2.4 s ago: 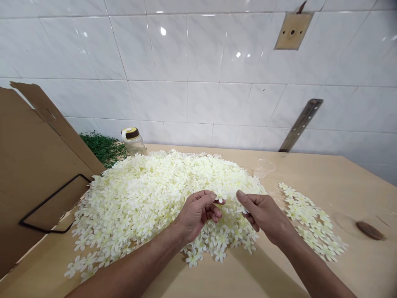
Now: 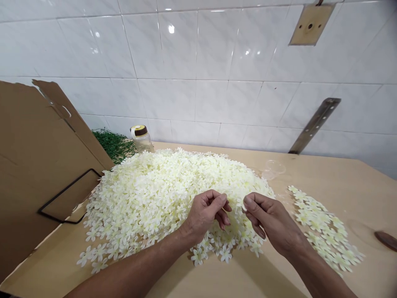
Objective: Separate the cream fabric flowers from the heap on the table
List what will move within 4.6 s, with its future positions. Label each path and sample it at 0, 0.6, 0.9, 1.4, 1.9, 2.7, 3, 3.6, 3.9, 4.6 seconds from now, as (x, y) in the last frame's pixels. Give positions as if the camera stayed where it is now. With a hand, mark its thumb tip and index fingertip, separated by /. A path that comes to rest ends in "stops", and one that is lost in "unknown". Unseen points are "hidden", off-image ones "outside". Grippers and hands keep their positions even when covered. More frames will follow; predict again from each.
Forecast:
small stack of cream fabric flowers: (231, 199) (232, 198) (235, 206) (233, 203) (233, 202) (237, 205) (238, 200) (231, 204) (232, 203) (236, 203)
left hand: (229, 196)/(228, 207) (227, 195)/(231, 206) (234, 202)/(233, 209) (231, 201)/(232, 213) (230, 200)/(232, 210) (232, 204)/(234, 204) (230, 203)/(231, 203) (228, 200)/(229, 201) (227, 198)/(227, 199) (234, 203)/(234, 206)
right hand: (244, 200)/(251, 217) (245, 199)/(250, 217) (237, 203)/(240, 213) (239, 207)/(233, 205) (240, 206)/(235, 206) (248, 201)/(244, 207) (243, 205)/(237, 193) (238, 206)/(232, 211) (240, 207)/(238, 204) (239, 210)/(234, 189)

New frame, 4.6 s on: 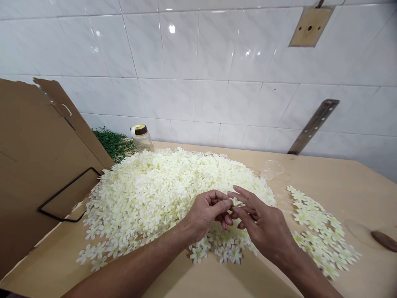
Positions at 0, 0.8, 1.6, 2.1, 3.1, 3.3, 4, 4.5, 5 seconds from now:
small stack of cream fabric flowers: (235, 202) (234, 206) (232, 205) (231, 207) (231, 206) (230, 206) (226, 202) (226, 201) (226, 205)
left hand: (233, 201)/(233, 205) (234, 201)/(233, 210) (229, 203)/(226, 211) (228, 203)/(225, 211) (229, 202)/(228, 210) (231, 205)/(228, 208) (225, 200)/(221, 204) stops
right hand: (238, 209)/(234, 189) (237, 204)/(237, 212) (233, 207)/(232, 216) (231, 211)/(233, 217) (237, 202)/(239, 217) (235, 201)/(238, 217) (245, 194)/(244, 206) (243, 197)/(245, 205) (238, 200)/(236, 195)

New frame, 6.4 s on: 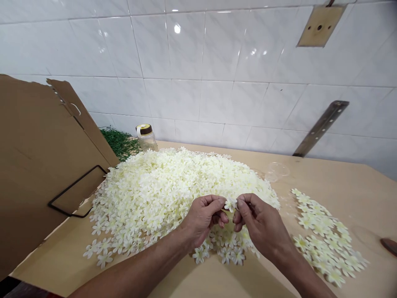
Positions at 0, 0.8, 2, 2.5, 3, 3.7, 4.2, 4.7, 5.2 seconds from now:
left hand: (227, 199)/(228, 206) (227, 197)/(225, 205) (227, 199)/(226, 206) (224, 196)/(224, 205) (225, 197)/(222, 205) (228, 199)/(225, 208) (228, 199)/(225, 206) (227, 199)/(225, 206) (231, 207)/(226, 203)
right hand: (237, 201)/(237, 210) (249, 196)/(250, 199) (239, 206)/(236, 213) (243, 196)/(245, 212) (246, 195)/(247, 204) (235, 209)/(230, 207) (237, 209)/(230, 209) (236, 208)/(231, 211) (237, 206)/(234, 209)

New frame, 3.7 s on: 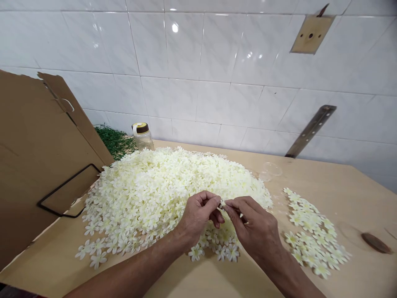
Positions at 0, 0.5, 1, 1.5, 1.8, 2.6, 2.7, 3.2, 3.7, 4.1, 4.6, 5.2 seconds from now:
small stack of cream fabric flowers: (223, 204) (224, 203) (223, 206) (225, 207) (224, 206) (225, 204) (225, 205) (226, 205) (229, 206) (236, 207) (233, 197) (229, 174)
left hand: (224, 198)/(220, 206) (224, 197)/(221, 205) (223, 197)/(221, 205) (227, 205)/(222, 202) (225, 207)/(220, 204) (223, 208)/(220, 203) (223, 208)/(221, 204) (225, 209)/(223, 205) (228, 208)/(228, 208) (218, 206)/(215, 215) (225, 209)/(220, 221) (232, 158)/(230, 172)
right hand: (231, 207)/(226, 206) (232, 207)/(226, 207) (232, 207)/(227, 209) (233, 204)/(229, 207) (231, 204)/(230, 208) (239, 196)/(239, 206) (239, 196)/(239, 203) (234, 204)/(234, 203) (229, 208)/(227, 212) (234, 208)/(236, 217) (234, 197)/(230, 202) (233, 168)/(232, 181)

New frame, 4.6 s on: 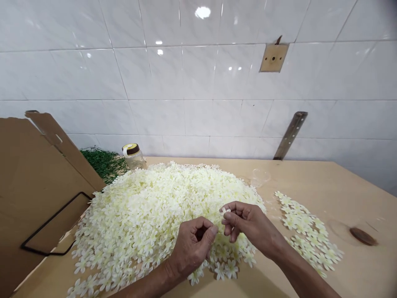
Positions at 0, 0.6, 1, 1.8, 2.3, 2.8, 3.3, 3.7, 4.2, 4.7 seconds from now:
small stack of cream fabric flowers: (225, 211) (217, 189) (224, 176) (223, 181) (223, 183) (222, 182) (217, 177) (217, 175) (210, 170) (204, 166)
large heap of cream fabric flowers: (163, 217) (163, 217) (163, 217) (163, 217) (163, 217) (163, 217) (163, 217) (163, 217) (163, 217) (166, 210)
left hand: (217, 225)/(215, 238) (219, 173)/(219, 187) (229, 169)/(225, 176) (221, 180)/(221, 185) (221, 174)/(219, 186) (221, 182)/(221, 182) (214, 175)/(214, 178) (213, 175)/(214, 177) (209, 169)/(209, 173) (204, 166)/(204, 169)
right hand: (224, 212)/(222, 217) (220, 183)/(222, 195) (225, 176)/(227, 187) (223, 182)/(227, 194) (223, 179)/(228, 193) (223, 177)/(224, 190) (228, 176)/(231, 187) (233, 176)/(237, 186) (232, 224)/(225, 228) (222, 262)/(216, 258)

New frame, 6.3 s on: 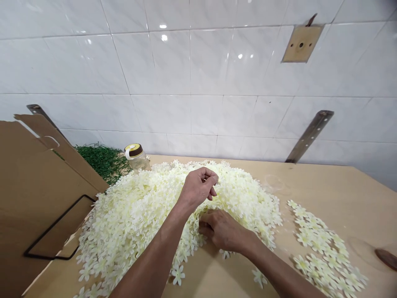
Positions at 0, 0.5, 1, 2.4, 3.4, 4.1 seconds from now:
small stack of cream fabric flowers: (218, 180) (228, 193) (234, 202) (236, 197) stops
left hand: (217, 179)/(217, 183) (226, 190)/(225, 193) (235, 196)/(233, 201) (237, 191)/(234, 199) (237, 191)/(236, 198) (239, 194)/(237, 197)
right hand: (205, 230)/(209, 237) (231, 194)/(229, 194) (235, 197)/(238, 210) (239, 193)/(239, 204) (239, 195)/(236, 200) (241, 192)/(236, 197)

